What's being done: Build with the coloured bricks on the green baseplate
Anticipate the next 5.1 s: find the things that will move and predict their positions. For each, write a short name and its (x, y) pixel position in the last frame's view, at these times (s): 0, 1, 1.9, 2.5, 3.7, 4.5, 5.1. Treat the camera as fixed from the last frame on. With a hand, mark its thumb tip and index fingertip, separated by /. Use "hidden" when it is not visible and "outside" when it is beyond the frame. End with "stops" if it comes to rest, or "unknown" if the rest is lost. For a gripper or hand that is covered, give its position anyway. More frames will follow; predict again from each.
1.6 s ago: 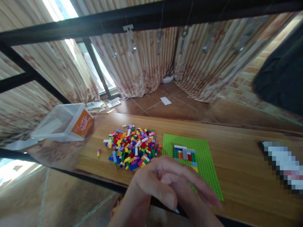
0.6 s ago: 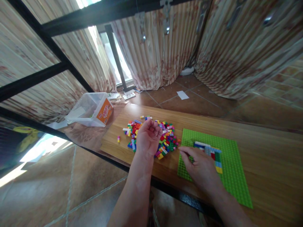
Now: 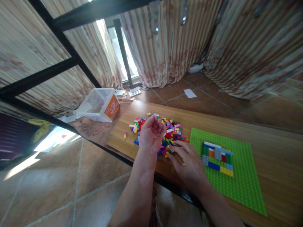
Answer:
small white brick: hidden hidden (170, 130) (170, 129) (189, 133) (183, 138) (185, 142)
left hand: (155, 117)/(156, 120) (178, 134)/(172, 144) (166, 135)/(167, 136) (167, 132)/(171, 129) (189, 131)/(189, 127) (171, 132)/(177, 132) (181, 132)/(182, 136)
right hand: (171, 154)/(169, 149) (178, 141)/(177, 139) (177, 141)/(176, 139) (180, 140)/(178, 138) (188, 139)/(188, 135) (184, 142)/(179, 140) (186, 145)/(185, 144)

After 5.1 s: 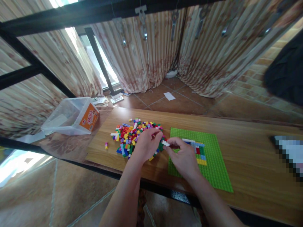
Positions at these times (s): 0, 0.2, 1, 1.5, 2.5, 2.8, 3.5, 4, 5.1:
small white brick: (166, 143) (170, 144) (155, 152) (155, 152) hidden hidden hidden hidden hidden
left hand: (160, 134)/(163, 138) (169, 142)/(171, 144) (145, 137)/(150, 138) (135, 127)/(139, 126) (118, 123)/(119, 120) (120, 123)/(121, 120) (123, 123)/(123, 121) (125, 122)/(126, 122) (152, 136)/(151, 140)
right hand: (166, 146)/(165, 145) (168, 144)/(168, 144) (161, 150)/(160, 147) (161, 147)/(158, 146) (153, 150)/(151, 148) (154, 149)/(153, 144) (144, 150)/(141, 143) (143, 149)/(142, 145) (154, 139)/(157, 134)

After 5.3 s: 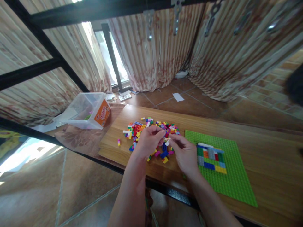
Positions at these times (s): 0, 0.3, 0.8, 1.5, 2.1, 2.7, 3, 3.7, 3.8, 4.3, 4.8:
white brick: (168, 143) (163, 140) (155, 141) (155, 141) (155, 141) (155, 141) (155, 141) (155, 141) (155, 141) (155, 141) hidden
magenta brick: hidden hidden (171, 153) (171, 153) (171, 153) (171, 147) (177, 145) (178, 143) (178, 143) (215, 135) (220, 148)
left hand: (167, 132)/(166, 136) (161, 137)/(165, 133) (153, 139)/(160, 138) (147, 127)/(152, 127) (145, 125)/(149, 124) (145, 124)/(149, 125) (146, 124)/(150, 125) (147, 125)/(151, 126) (147, 125)/(151, 126) (151, 126)/(154, 127) (163, 130)/(167, 130)
right hand: (170, 140)/(169, 136) (169, 141)/(166, 137) (174, 141)/(170, 140) (175, 144)/(172, 143) (171, 154)/(169, 153) (173, 149)/(171, 145) (179, 143)/(175, 141) (179, 143)/(177, 139) (179, 143)/(176, 139) (217, 137)/(212, 135) (223, 147)/(217, 147)

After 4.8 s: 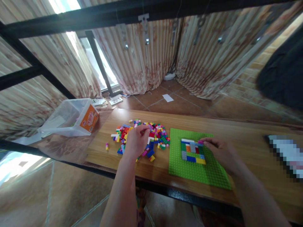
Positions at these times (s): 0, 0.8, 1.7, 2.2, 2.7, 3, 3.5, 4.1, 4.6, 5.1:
left hand: (148, 131)/(152, 130) (156, 133)/(158, 133) (156, 134)/(158, 134) (166, 145)/(170, 144) (162, 143)/(166, 144) (162, 142)/(165, 142) (167, 140)/(169, 141) (167, 143)/(169, 144) (168, 143)/(169, 147) (166, 143)/(169, 144)
right hand: (203, 142)/(198, 142) (201, 141)/(196, 142) (199, 141)/(196, 141) (208, 138)/(204, 137) (210, 137)/(207, 136) (206, 137)/(202, 137) stops

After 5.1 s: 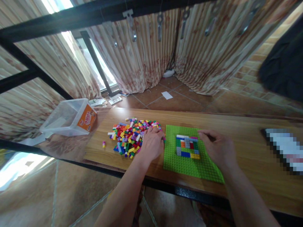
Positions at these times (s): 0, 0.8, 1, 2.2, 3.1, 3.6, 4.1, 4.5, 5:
small pink brick: hidden (169, 133) (176, 134) (191, 138) (189, 140) (189, 139) (189, 139) (189, 139) (187, 139)
left hand: (161, 140)/(164, 140) (168, 135)/(170, 135) (175, 136)/(177, 136) (178, 142)/(179, 140) (178, 146)/(178, 141) (178, 149)/(178, 143) (178, 149)/(178, 143) (179, 149)/(178, 143) (183, 158)/(182, 143)
right hand: (200, 133)/(196, 134) (186, 138)/(183, 137) (180, 140)/(177, 138) (193, 135)/(191, 136) (191, 138)/(190, 139) (193, 136)/(190, 139) (192, 138)/(189, 140) (192, 138)/(189, 140) (202, 138)/(200, 138)

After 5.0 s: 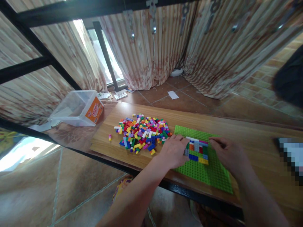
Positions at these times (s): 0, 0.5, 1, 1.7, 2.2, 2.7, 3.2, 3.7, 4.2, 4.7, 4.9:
dark green brick: hidden hidden hidden hidden hidden (180, 137) (196, 143) (199, 145) stops
left hand: (188, 158)/(189, 144) (179, 151)/(177, 139) (165, 136)/(160, 131) (166, 132)/(160, 132) (159, 130)/(158, 130) (178, 140)/(179, 138) (194, 144)/(196, 143) (187, 142)/(190, 142) (188, 144)/(192, 144) (193, 150)/(196, 146) (193, 151)/(196, 147)
right hand: (210, 141)/(207, 141) (203, 141)/(201, 140) (199, 139)/(197, 139) (199, 139)/(197, 138) (202, 139)/(199, 138) (202, 138)/(199, 136) (197, 147)/(193, 142) (202, 148)/(198, 145) (203, 145)/(199, 142) stops

